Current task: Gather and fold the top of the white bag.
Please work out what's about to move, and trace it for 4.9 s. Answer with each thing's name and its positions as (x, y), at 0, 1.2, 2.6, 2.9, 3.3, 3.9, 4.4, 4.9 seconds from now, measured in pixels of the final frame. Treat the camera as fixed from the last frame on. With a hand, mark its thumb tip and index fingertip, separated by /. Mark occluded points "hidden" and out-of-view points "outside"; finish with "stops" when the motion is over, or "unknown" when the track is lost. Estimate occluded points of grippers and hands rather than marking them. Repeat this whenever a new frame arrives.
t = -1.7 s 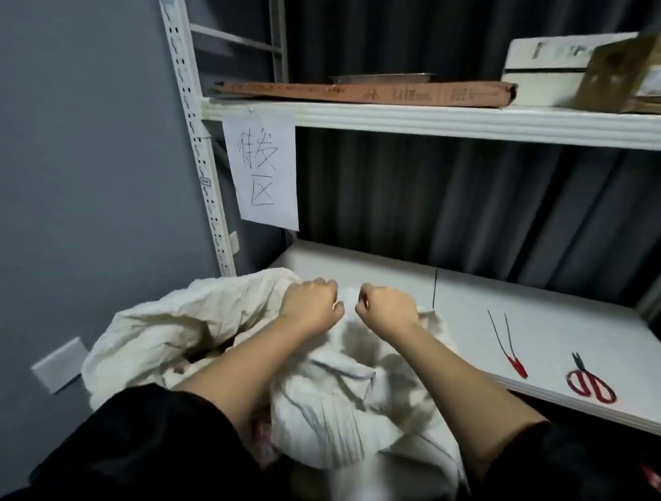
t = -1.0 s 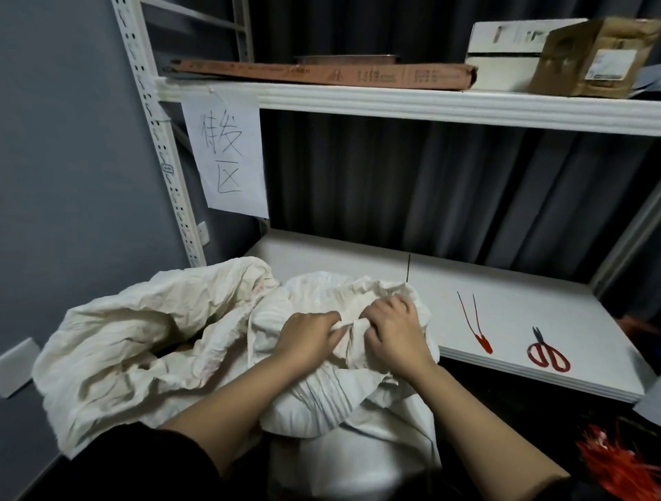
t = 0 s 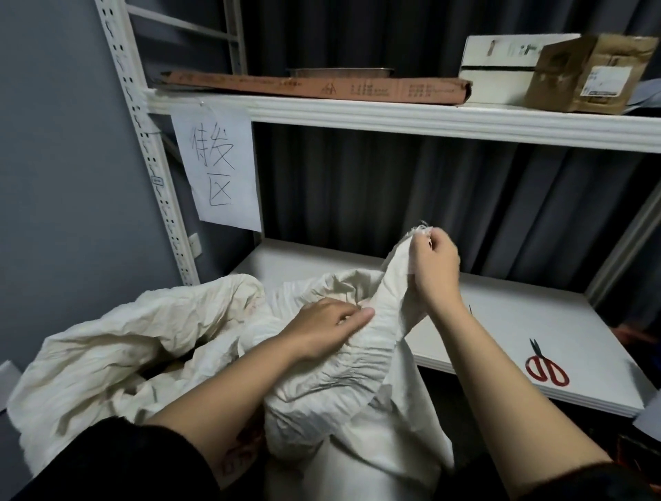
white woven sack: (356, 382) (367, 367) (385, 348) (388, 339) (380, 337) (372, 321) (368, 307) (375, 274)
left hand: (373, 309)/(363, 328) (370, 222)/(372, 231) (382, 195)/(377, 196) (342, 268)/(337, 259) (296, 221)/(302, 224) (353, 158)/(354, 171) (277, 197)/(291, 194) (335, 61)/(350, 70)
right hand: (421, 235)/(422, 252) (365, 204)/(378, 232) (382, 183)/(383, 195) (401, 160)/(411, 183) (452, 172)/(464, 196) (374, 135)/(389, 168) (427, 92)/(429, 134) (398, 36)/(373, 78)

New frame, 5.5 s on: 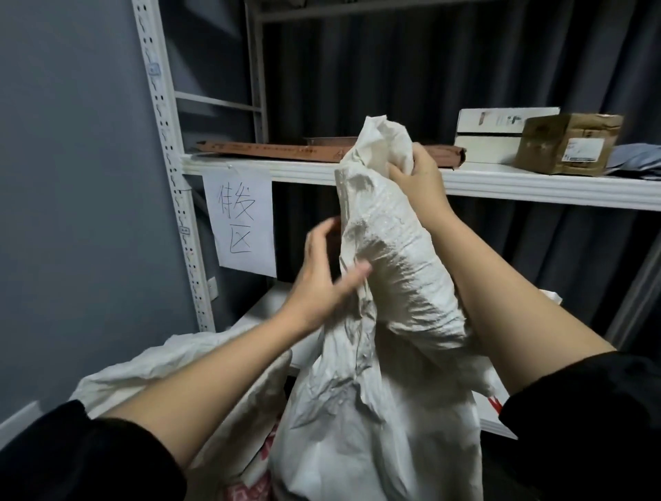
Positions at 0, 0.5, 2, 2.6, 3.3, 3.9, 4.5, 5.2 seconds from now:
white woven sack: (382, 336) (368, 313) (376, 318) (352, 316) (362, 326) (338, 328) (360, 330) (353, 326)
left hand: (370, 262)/(341, 224) (299, 238)/(304, 252) (354, 295)/(352, 277) (296, 276)/(296, 263) (337, 313)/(338, 289) (307, 311)/(311, 303) (355, 329)/(341, 329) (356, 328)/(345, 330)
right hand: (386, 160)/(386, 157) (404, 148)/(427, 141) (369, 97)/(371, 133) (371, 226)/(373, 225) (341, 145)/(337, 146) (376, 237)/(369, 226) (384, 172)/(395, 194) (364, 141)/(369, 139)

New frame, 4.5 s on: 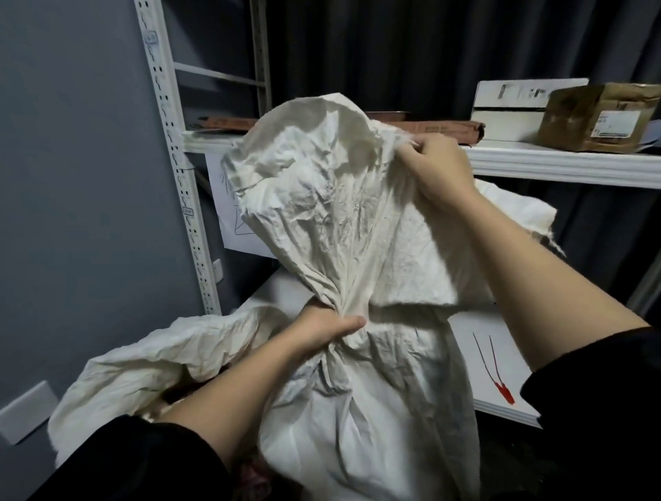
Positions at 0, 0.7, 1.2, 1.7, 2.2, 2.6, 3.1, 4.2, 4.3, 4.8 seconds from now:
white woven sack: (372, 315) (365, 310) (342, 304) (371, 316) (350, 308) (357, 312) (363, 314) (350, 310) (350, 309) (358, 318)
left hand: (366, 313)/(350, 313) (367, 313)/(355, 314) (344, 301)/(329, 307) (385, 309)/(380, 307) (340, 296)/(344, 300) (356, 290)/(358, 298) (385, 284)/(388, 281) (354, 238)/(370, 248) (354, 240)/(374, 255) (390, 264)/(376, 268)
right hand: (400, 147)/(411, 170) (381, 111)/(386, 110) (403, 219)/(409, 217) (388, 114)/(395, 112) (361, 200)/(400, 171) (371, 237)/(361, 234) (346, 212)/(333, 194) (347, 231)/(347, 222) (345, 244)/(348, 240) (339, 278)/(338, 263)

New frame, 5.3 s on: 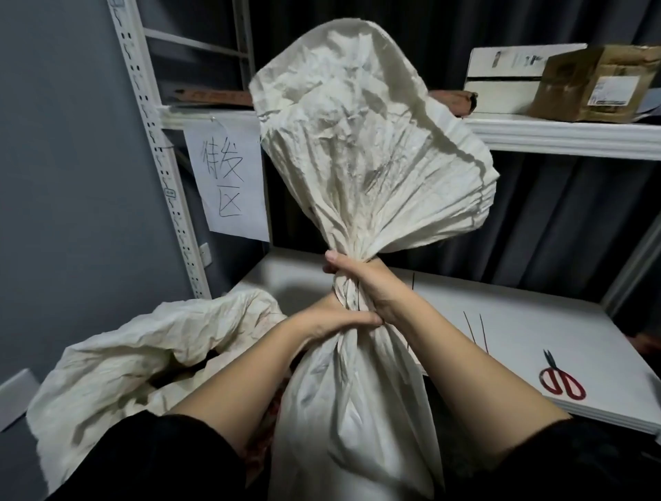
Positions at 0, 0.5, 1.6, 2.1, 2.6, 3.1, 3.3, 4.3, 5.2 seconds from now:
white woven sack: (353, 300) (352, 322) (344, 362) (353, 393) (351, 378) (352, 378) (351, 380) (352, 373) (366, 398)
left hand: (373, 323)/(374, 292) (351, 291)/(347, 275) (346, 322)/(341, 299) (355, 337)/(348, 305) (337, 307)/(340, 313) (370, 345)/(363, 334) (356, 330)/(349, 300) (360, 296)/(367, 304) (381, 337)/(374, 306)
right hand: (327, 255)/(327, 255) (332, 251)/(339, 257) (349, 298)/(345, 284) (365, 347)/(352, 317) (343, 318)/(335, 295) (370, 297)/(360, 292) (372, 319)/(375, 301) (383, 318)/(359, 292) (398, 344)/(393, 334)

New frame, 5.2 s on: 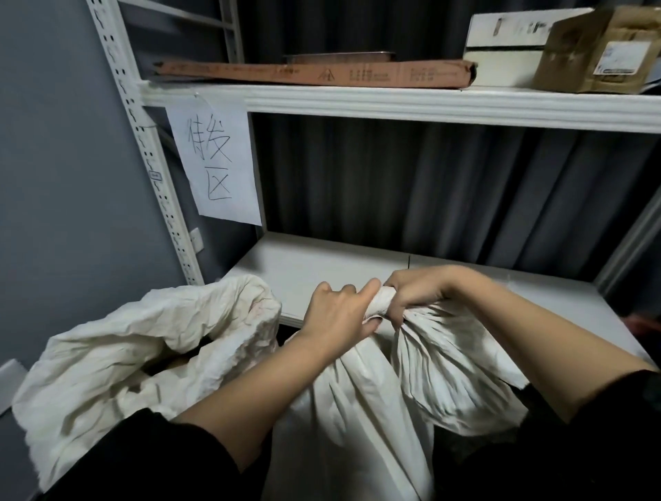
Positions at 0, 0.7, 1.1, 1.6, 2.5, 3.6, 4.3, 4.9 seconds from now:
white woven sack: (362, 382) (357, 368) (352, 369) (360, 379) (344, 395) (344, 395) (338, 396) (333, 399)
left hand: (377, 321)/(368, 290) (365, 295)/(359, 305) (370, 304)/(366, 311) (370, 344)/(348, 334) (340, 326)/(326, 302) (330, 304)/(326, 300) (321, 296)/(318, 294) (313, 295)/(305, 290)
right hand: (394, 328)/(389, 318) (387, 316)/(365, 274) (379, 271)/(360, 272) (402, 268)/(392, 259) (339, 344)/(345, 307) (357, 367)/(353, 333) (339, 369)/(327, 360) (338, 354)/(354, 322)

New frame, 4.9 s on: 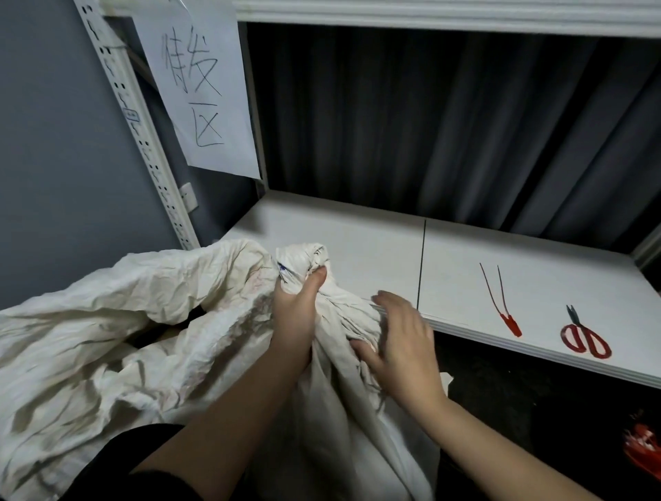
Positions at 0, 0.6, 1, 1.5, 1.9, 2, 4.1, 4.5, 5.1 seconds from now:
white woven sack: (346, 393) (343, 393) (353, 395) (360, 400) (357, 402) (356, 401) (355, 421) (360, 421) (361, 424)
left hand: (323, 266)/(312, 259) (341, 291)/(342, 281) (345, 285)/(345, 277) (389, 354)/(354, 323) (366, 327)/(347, 312) (353, 328)/(345, 311) (343, 367)/(336, 342) unknown
right hand: (352, 338)/(372, 299) (360, 359)/(341, 333) (318, 369)/(349, 292) unknown

